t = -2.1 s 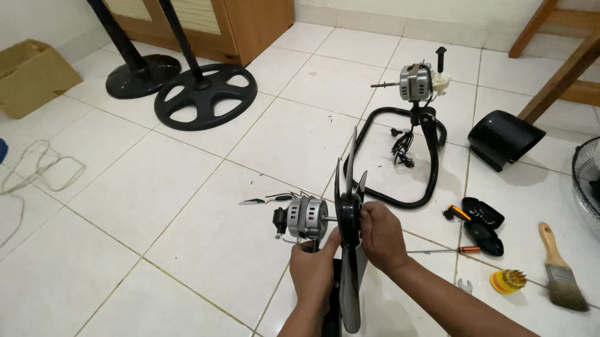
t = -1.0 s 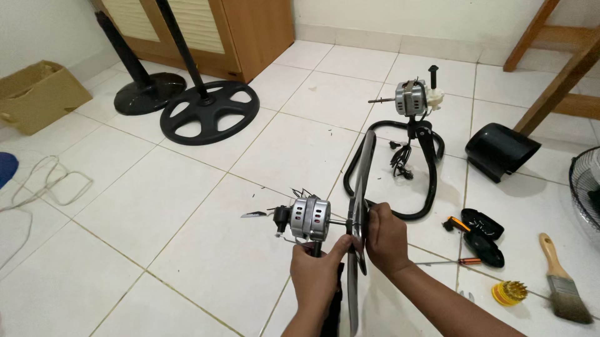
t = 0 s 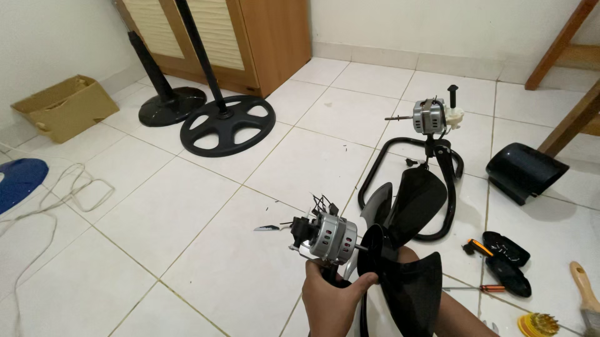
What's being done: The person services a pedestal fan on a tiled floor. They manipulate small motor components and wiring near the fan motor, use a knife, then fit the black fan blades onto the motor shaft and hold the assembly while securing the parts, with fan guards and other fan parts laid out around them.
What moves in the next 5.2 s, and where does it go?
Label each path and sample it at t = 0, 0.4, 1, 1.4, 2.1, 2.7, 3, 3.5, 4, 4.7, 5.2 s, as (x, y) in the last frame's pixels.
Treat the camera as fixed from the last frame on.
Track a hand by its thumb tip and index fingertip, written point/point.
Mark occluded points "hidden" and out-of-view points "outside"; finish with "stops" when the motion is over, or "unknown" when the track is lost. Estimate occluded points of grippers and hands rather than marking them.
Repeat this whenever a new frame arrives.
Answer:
silver fan motor with black control column: (334, 240) (327, 243) (326, 243) (323, 242) (325, 232) (328, 235) (299, 221) (214, 228) (206, 216) (172, 213) (119, 219)
black fan blades: (389, 255) (383, 254) (381, 251) (377, 253) (378, 242) (379, 239) (347, 237) (233, 275) (224, 257) (215, 240) (178, 235)
left hand: (376, 273)/(333, 263) (370, 275)/(337, 279) (368, 276)/(337, 273) (363, 271)/(333, 276) (364, 257)/(332, 261) (370, 265)/(334, 264) (312, 257)/(290, 251) (190, 253)/(192, 242) (187, 247)/(189, 233) (174, 244)/(165, 234) (126, 257)/(112, 246)
right hand: (373, 258)/(373, 258) (364, 265)/(392, 238) (392, 235)/(382, 245) (389, 241)/(386, 238) (373, 240)/(385, 230) (393, 221)/(389, 219) (354, 233)/(351, 239) (337, 281)/(352, 287) (231, 222)/(244, 220) (164, 250)/(184, 230) (123, 256)/(152, 213)

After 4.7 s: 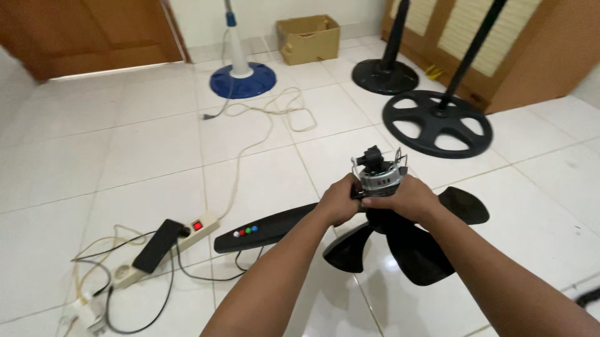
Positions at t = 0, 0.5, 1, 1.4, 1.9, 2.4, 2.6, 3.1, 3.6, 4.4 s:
silver fan motor with black control column: (378, 180) (355, 164) (405, 151) (415, 151) (415, 163) (362, 157) (342, 163) (332, 144) (333, 137) (336, 132)
black fan blades: (398, 225) (388, 205) (430, 194) (441, 195) (437, 208) (390, 198) (367, 191) (366, 180) (362, 166) (369, 160)
left hand: (359, 202)/(354, 188) (343, 194)/(330, 177) (282, 211)/(282, 200) (291, 224)/(297, 220) (288, 229)/(283, 217) (347, 203)/(332, 185) (331, 193)/(311, 191) (313, 169)/(310, 185) (311, 164)/(320, 186) (317, 162)/(329, 182)
right hand: (367, 207)/(378, 199) (351, 196)/(379, 175) (396, 181)/(427, 169) (408, 179)/(434, 169) (410, 187)/(423, 177) (369, 181)/(386, 164) (418, 128)/(436, 121) (505, 125)/(498, 142) (442, 184)/(438, 197) (404, 161)/(390, 178)

